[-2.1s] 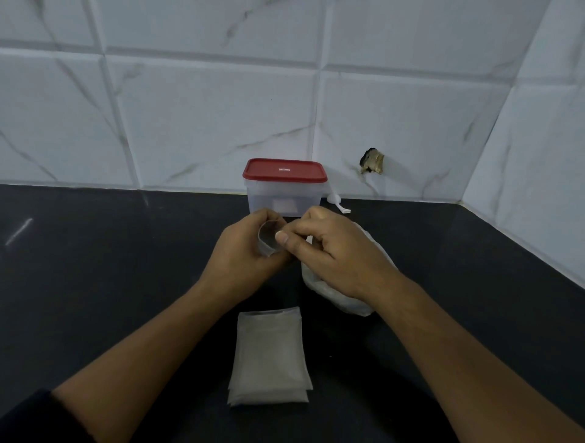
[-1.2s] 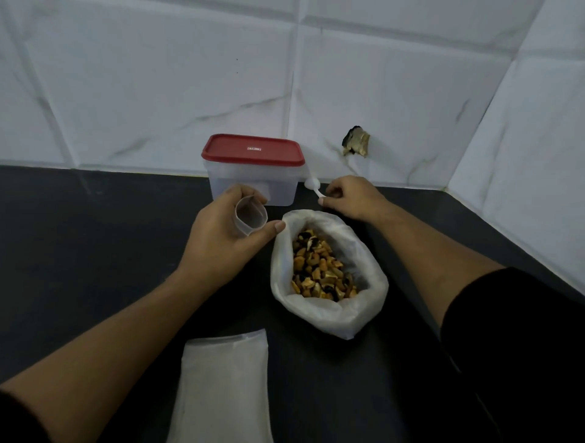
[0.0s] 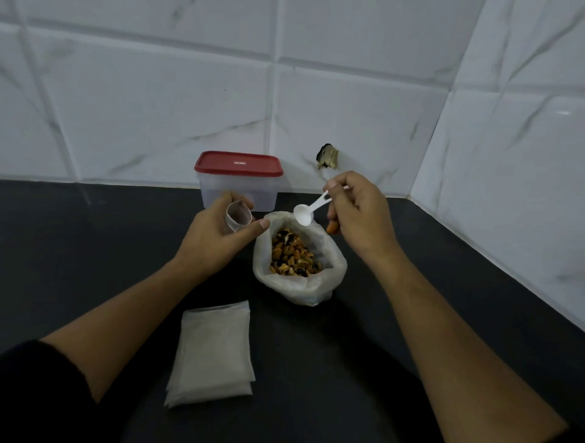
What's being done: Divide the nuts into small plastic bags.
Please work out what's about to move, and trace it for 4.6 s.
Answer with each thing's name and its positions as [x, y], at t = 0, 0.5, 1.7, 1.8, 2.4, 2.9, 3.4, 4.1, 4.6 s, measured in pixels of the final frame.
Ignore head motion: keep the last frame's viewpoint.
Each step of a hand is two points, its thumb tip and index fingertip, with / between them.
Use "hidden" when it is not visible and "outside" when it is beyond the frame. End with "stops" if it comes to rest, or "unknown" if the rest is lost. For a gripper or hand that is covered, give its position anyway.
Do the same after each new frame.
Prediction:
white plastic measuring spoon: [314, 207] [302, 225] [308, 224] [303, 221] [291, 226] [288, 231] [301, 229] [301, 232] [298, 233]
left hand: [266, 222]/[252, 208] [266, 230]/[254, 216] [263, 238]/[258, 217] stops
right hand: [333, 183]/[326, 195] [314, 206]/[312, 216] [324, 213]/[320, 228] [312, 217]/[309, 235] [298, 227]/[299, 246] [293, 228]/[295, 248] [316, 211]/[314, 235] [316, 216]/[305, 231] [320, 222]/[305, 231]

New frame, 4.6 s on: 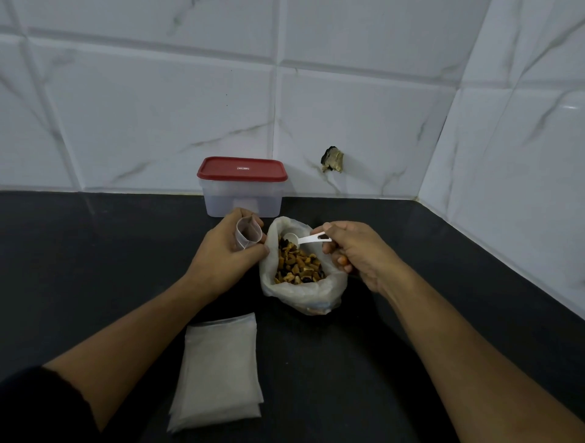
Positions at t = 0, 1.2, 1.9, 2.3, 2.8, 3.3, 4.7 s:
white plastic measuring spoon: [304, 239] [309, 245] [309, 243] [309, 244] [312, 243] [292, 212] [264, 224]
left hand: [266, 246]/[261, 227] [262, 248]/[261, 227] [273, 235]/[263, 224] [275, 236]/[263, 221] [273, 236]/[263, 221] [278, 241]/[267, 227] [273, 243]/[263, 227]
right hand: [327, 228]/[312, 237] [331, 226]/[318, 237] [335, 234]/[324, 237] [332, 238]/[323, 242] [335, 245]/[324, 246] [320, 219]/[309, 217] [295, 224]/[283, 221]

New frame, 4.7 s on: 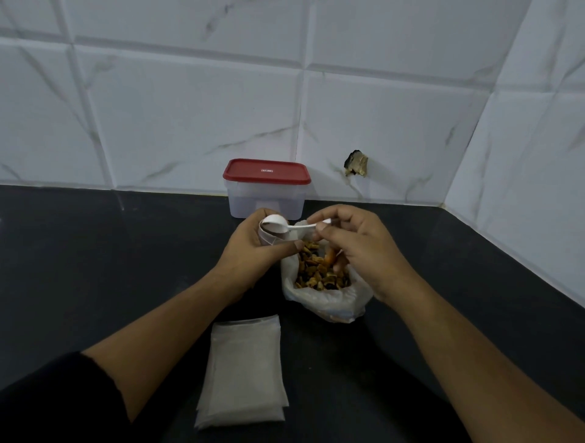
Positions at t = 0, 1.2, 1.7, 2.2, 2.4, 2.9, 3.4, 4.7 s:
white plastic measuring spoon: [290, 227] [333, 237] [333, 234] [314, 242] [329, 239] [329, 234] [329, 233] [319, 243]
left hand: [297, 246]/[287, 229] [291, 248]/[284, 229] [294, 247]/[286, 228] [288, 254]/[287, 228] [288, 251]/[286, 228] stops
right hand: [321, 227]/[309, 224] [346, 228]/[335, 228] [343, 231]/[334, 231] [322, 246]/[313, 239] [343, 228]/[331, 232] [342, 227]/[332, 232] [344, 223]/[334, 230] [327, 239]/[320, 239]

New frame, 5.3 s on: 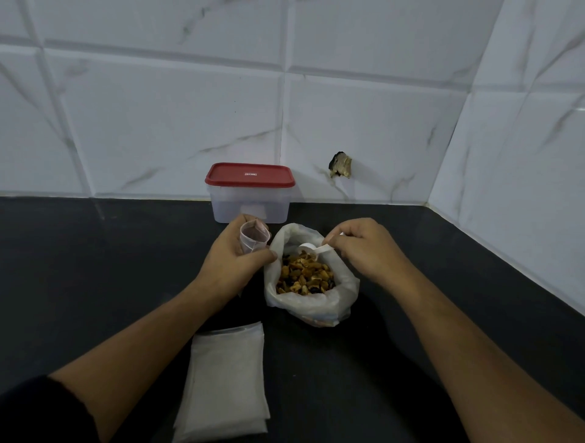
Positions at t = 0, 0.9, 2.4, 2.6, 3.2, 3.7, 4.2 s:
white plastic measuring spoon: [317, 249] [310, 253] [316, 256] [320, 256] [317, 232] [277, 247] [275, 249]
left hand: [275, 251]/[268, 234] [271, 254]/[269, 234] [273, 254]/[270, 235] [274, 254]/[270, 235] [288, 247]/[278, 231] [288, 252]/[277, 243] [285, 251]/[274, 240]
right hand: [330, 238]/[321, 246] [325, 244]/[319, 251] [339, 250]/[325, 252] [343, 254]/[327, 254] [341, 230]/[327, 229] [291, 239]/[279, 238] [289, 240]/[279, 239]

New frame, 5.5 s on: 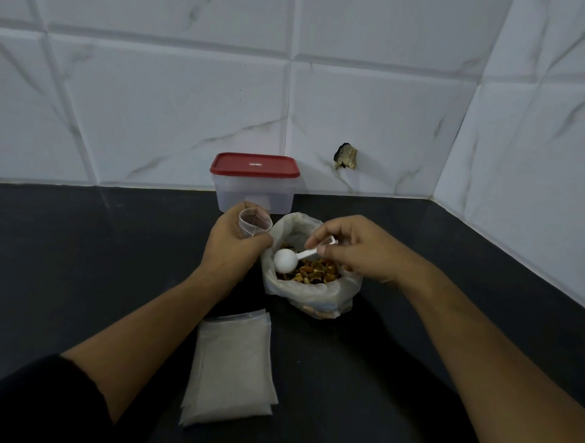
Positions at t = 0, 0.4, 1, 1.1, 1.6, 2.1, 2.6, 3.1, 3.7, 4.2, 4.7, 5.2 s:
white plastic measuring spoon: [300, 256] [315, 247] [321, 243] [320, 243] [315, 246] [314, 248] [305, 248] [312, 248] [309, 248] [312, 222] [280, 230] [277, 236]
left hand: [269, 239]/[268, 225] [268, 241]/[269, 226] [276, 240]/[272, 226] [276, 239]/[272, 225] [276, 240]/[274, 225] [277, 238]/[274, 223] [272, 238]/[271, 224] [276, 238]/[274, 222] [275, 235]/[274, 221] [284, 237]/[280, 226] [289, 244]/[282, 231] [292, 241]/[279, 230]
right hand: [319, 249]/[307, 249] [331, 241]/[321, 241] [331, 225]/[333, 244] [331, 228]/[329, 245] [330, 235]/[323, 247] [327, 238]/[321, 248] [325, 236]/[315, 243] [333, 239]/[323, 246] [330, 241]/[322, 247] [335, 220]/[328, 223] [306, 228]/[294, 227] [302, 230]/[291, 230]

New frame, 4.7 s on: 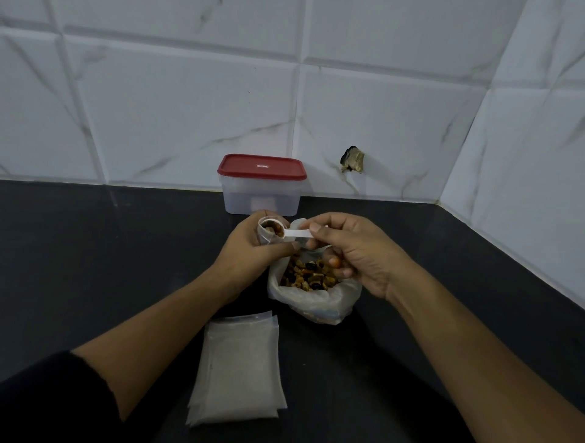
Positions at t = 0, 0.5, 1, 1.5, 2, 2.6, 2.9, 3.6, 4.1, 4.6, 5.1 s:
small clear zip bag: [268, 234] [268, 230] [268, 234] [270, 234] [268, 230] [259, 225] stops
white plastic measuring spoon: [287, 232] [284, 238] [291, 220] [286, 226] [308, 215] [329, 238] [306, 239] [316, 236] [333, 241] [332, 245] [326, 235]
left hand: [295, 246]/[288, 233] [299, 244]/[286, 232] [296, 245]/[289, 225] [294, 245]/[285, 232] [292, 240]/[283, 228] [271, 240]/[271, 224] [273, 237]/[272, 223] [277, 237]/[273, 223] stops
right hand: [313, 230]/[301, 229] [309, 233]/[298, 232] [319, 217]/[307, 220] [315, 225]/[304, 229] [337, 211]/[325, 215] [339, 224]/[335, 229] [315, 235]/[309, 233] [322, 226]/[317, 233] [338, 222]/[340, 235] [328, 231]/[330, 241] [333, 219]/[330, 232]

